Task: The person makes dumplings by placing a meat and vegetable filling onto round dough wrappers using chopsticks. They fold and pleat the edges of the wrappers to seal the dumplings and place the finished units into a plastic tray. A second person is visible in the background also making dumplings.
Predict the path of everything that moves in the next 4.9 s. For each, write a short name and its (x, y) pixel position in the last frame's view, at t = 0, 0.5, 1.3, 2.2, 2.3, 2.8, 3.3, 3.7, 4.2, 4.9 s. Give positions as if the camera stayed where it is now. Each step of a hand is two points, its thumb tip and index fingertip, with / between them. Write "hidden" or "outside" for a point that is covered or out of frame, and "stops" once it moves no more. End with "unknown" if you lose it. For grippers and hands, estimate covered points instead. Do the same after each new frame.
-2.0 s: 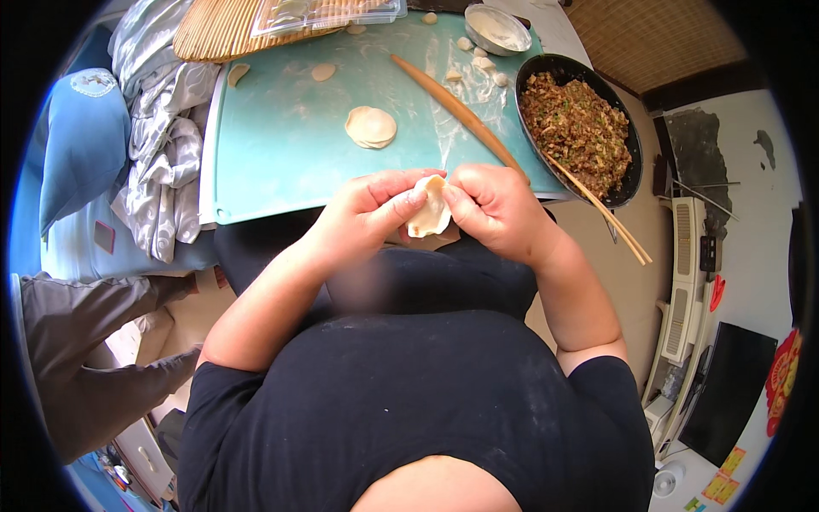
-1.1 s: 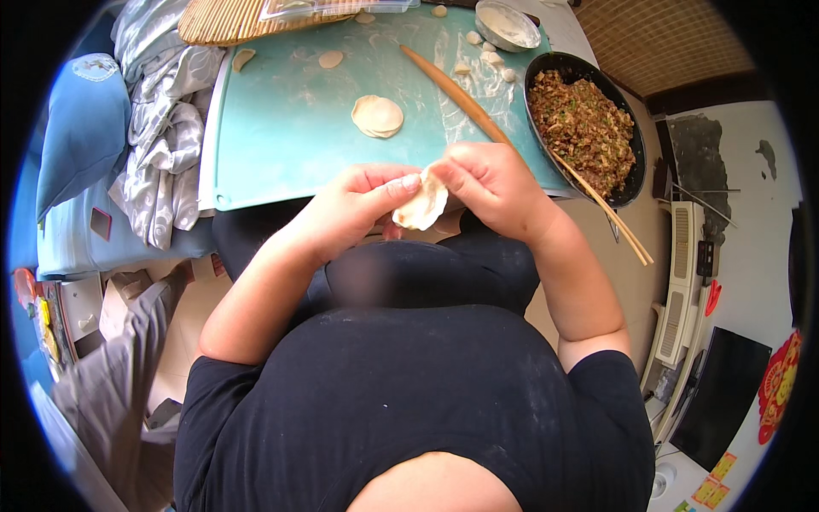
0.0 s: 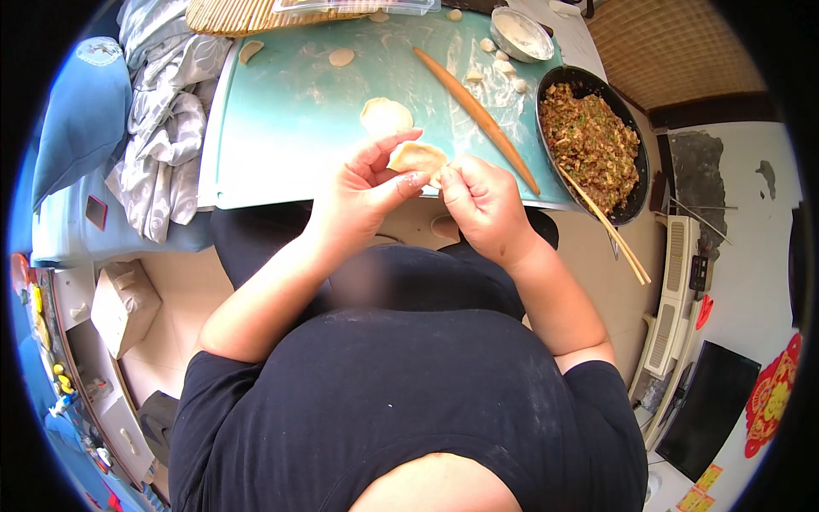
folded dumpling: (418, 161) (397, 150) outside outside stops
round dough wrapper: (388, 116) (388, 116) (388, 116) (388, 116) (388, 116) (393, 124) (395, 115) (435, 161) (496, 164) (489, 173)
pair of wooden chopsticks: (604, 223) (604, 223) (604, 223) (604, 223) (604, 223) (604, 223) (604, 223) (604, 223) (604, 227) (622, 171)
left hand: (419, 176)/(419, 132) (397, 168)/(391, 126) (333, 129)/(329, 117) (334, 124)/(334, 120) (333, 124)/(331, 121) (333, 123)/(328, 119) (345, 123)/(342, 104) (439, 166)/(438, 164) (493, 150)/(505, 147) (482, 145)/(496, 151)
right hand: (441, 174)/(449, 190) (433, 145)/(421, 153) outside outside outside (402, 123)/(411, 113) (410, 120)/(412, 112) (493, 168)/(498, 155) (628, 246)/(632, 244) (618, 151)/(608, 145)

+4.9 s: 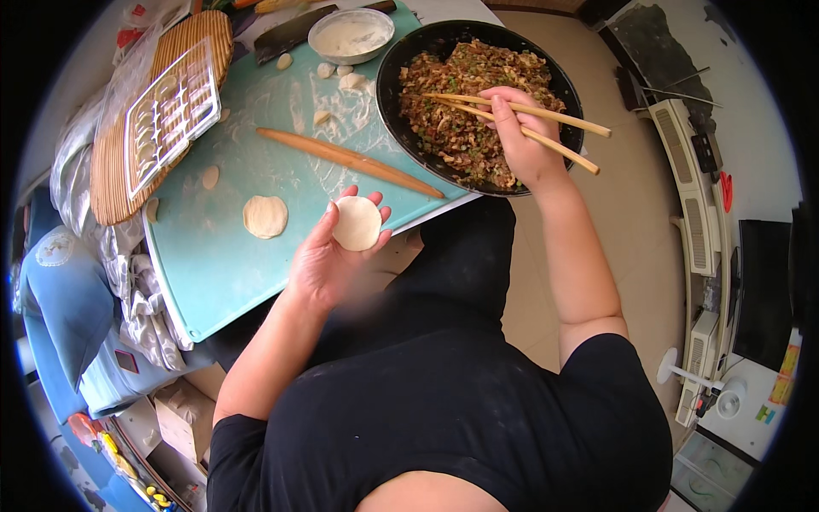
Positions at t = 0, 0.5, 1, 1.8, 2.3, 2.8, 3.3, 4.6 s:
round dough wrapper: (356, 223) (367, 216) (368, 217) (370, 218) (384, 212) (400, 187) (396, 205) (406, 134)
pair of wooden chopsticks: (517, 119) (498, 125) (525, 128) (534, 142) (566, 158) (567, 152) (541, 164) (470, 249)
left hand: (331, 203)/(358, 191) (349, 198)/(374, 193) unknown
right hand: (494, 101)/(484, 99) (471, 108)/(461, 109) (513, 110)/(496, 114) (515, 125)/(503, 131) (569, 137)/(553, 143) (585, 141)/(569, 140) (522, 144)/(509, 145) (455, 239)/(455, 222)

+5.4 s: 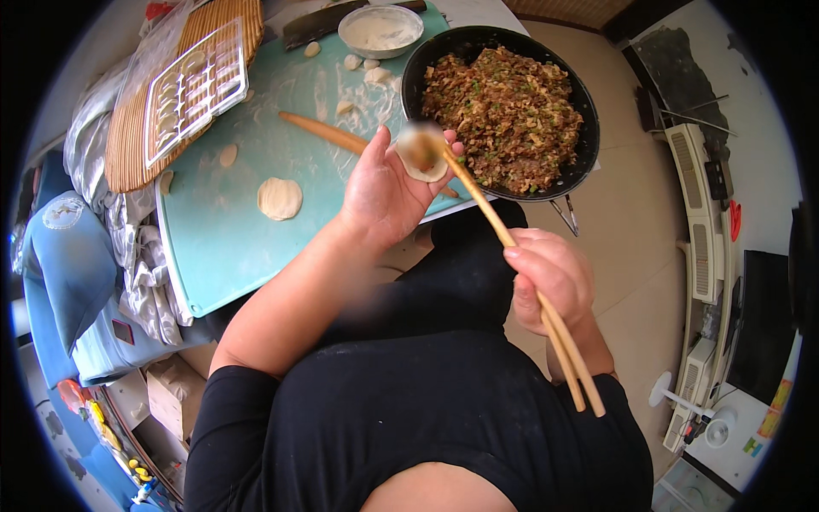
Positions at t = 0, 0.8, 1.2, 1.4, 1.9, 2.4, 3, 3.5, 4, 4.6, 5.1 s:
round dough wrapper: (422, 152) (403, 181) (410, 205) (400, 207) (383, 216) (358, 226) (350, 242) (339, 249) (336, 245) (325, 244) (341, 258)
pair of wooden chopsticks: (525, 266) (542, 256) (546, 196) (543, 191) (526, 198) (480, 210) (463, 227) (448, 212) (476, 205) (543, 206) (521, 235)
left hand: (382, 125)/(440, 125) (365, 151)/(422, 150) (368, 167)/(431, 173) (358, 173)/(422, 173) (338, 185)/(403, 182) (310, 196)/(375, 185) (301, 209)/(366, 202) (289, 216)/(358, 209) (296, 217)/(348, 212) (297, 223)/(339, 216) (311, 235)/(359, 229)
right hand: (510, 273)/(511, 247) (587, 254)/(556, 236) (590, 165)/(560, 173) (597, 165)/(568, 169) (589, 169)/(559, 173) (561, 181)/(528, 184) (540, 173)/(506, 186) (537, 165)/(505, 175) (559, 177)/(528, 179) (534, 183)/(528, 210) (422, 272)/(418, 265)

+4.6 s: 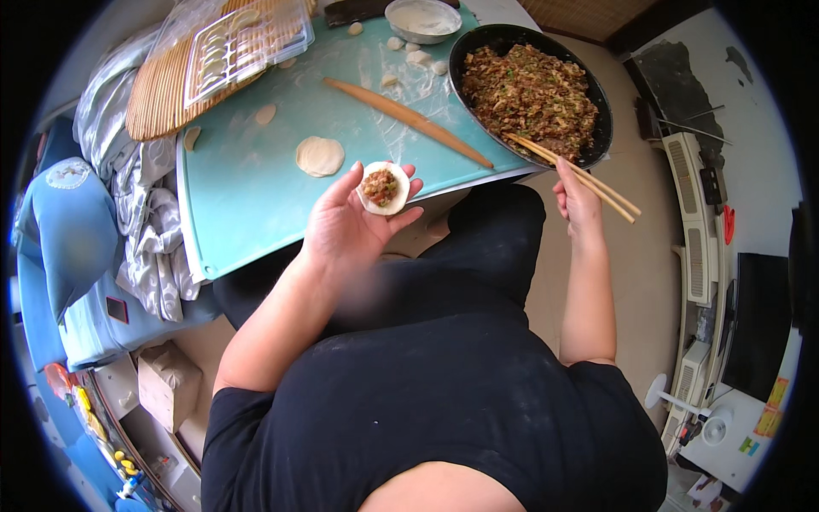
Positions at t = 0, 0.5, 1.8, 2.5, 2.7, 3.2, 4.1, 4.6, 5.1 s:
round dough wrapper: (383, 188) (405, 197) (408, 225) (401, 231) (403, 231) (404, 227) (400, 211) stops
left hand: (356, 165)/(398, 162) (378, 170)/(424, 172) (430, 243)/(434, 192) (430, 250)/(421, 174) (425, 248)/(421, 197) (421, 242)/(419, 199) (406, 236)/(401, 186) stops
right hand: (562, 157)/(556, 183) (481, 215)/(481, 206) (431, 229)/(441, 212) (432, 230)/(432, 219) (432, 226)/(428, 216) (430, 221)/(429, 213) (424, 228)/(430, 218) (418, 220)/(422, 211) (427, 210)/(427, 198)

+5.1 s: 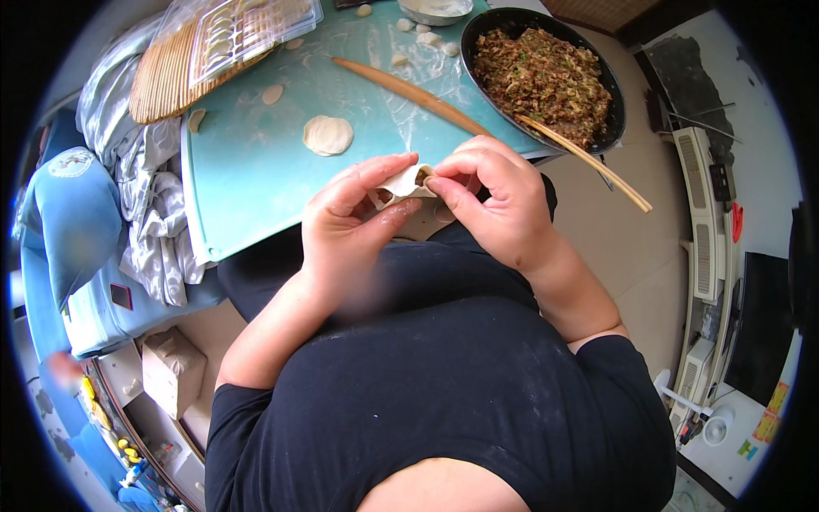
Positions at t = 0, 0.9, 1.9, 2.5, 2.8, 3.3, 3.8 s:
round dough wrapper: (407, 183) (399, 185) (413, 192) (411, 192) (411, 193) (433, 166) (425, 176)
left hand: (411, 210)/(408, 161) (408, 202)/(399, 156) (422, 211)/(418, 168) (429, 211)/(422, 165) (422, 209)/(418, 169) (391, 175)/(392, 167) (405, 179)/(400, 172)
right hand: (438, 186)/(439, 173) (408, 202)/(412, 153) (422, 191)/(416, 163) (431, 188)/(427, 176) (437, 194)/(418, 139) (430, 187)/(423, 145) (422, 195)/(419, 153)

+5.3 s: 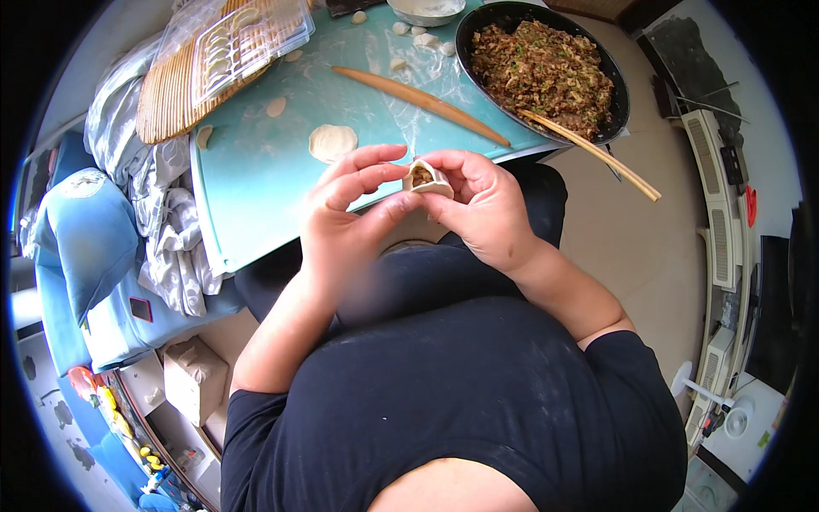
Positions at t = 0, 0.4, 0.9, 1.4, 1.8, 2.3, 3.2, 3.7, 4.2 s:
round dough wrapper: (426, 179) (429, 184) (420, 186) (421, 194) (419, 196) (422, 201) (413, 200) (404, 184) (405, 205)
left hand: (405, 195)/(404, 174) (404, 195)/(404, 177) (403, 195)/(400, 167) (404, 202)/(400, 185) (400, 204)/(398, 184) (405, 205)/(406, 191) (412, 209)/(395, 160) (400, 194)/(408, 164) (396, 198)/(401, 170)
right hand: (418, 198)/(414, 165) (417, 199)/(419, 164) (419, 203)/(409, 168) (413, 207)/(407, 175) (411, 210)/(402, 175) (411, 215)/(402, 181) (412, 210)/(405, 173) (421, 192)/(431, 175) (417, 205)/(438, 206)

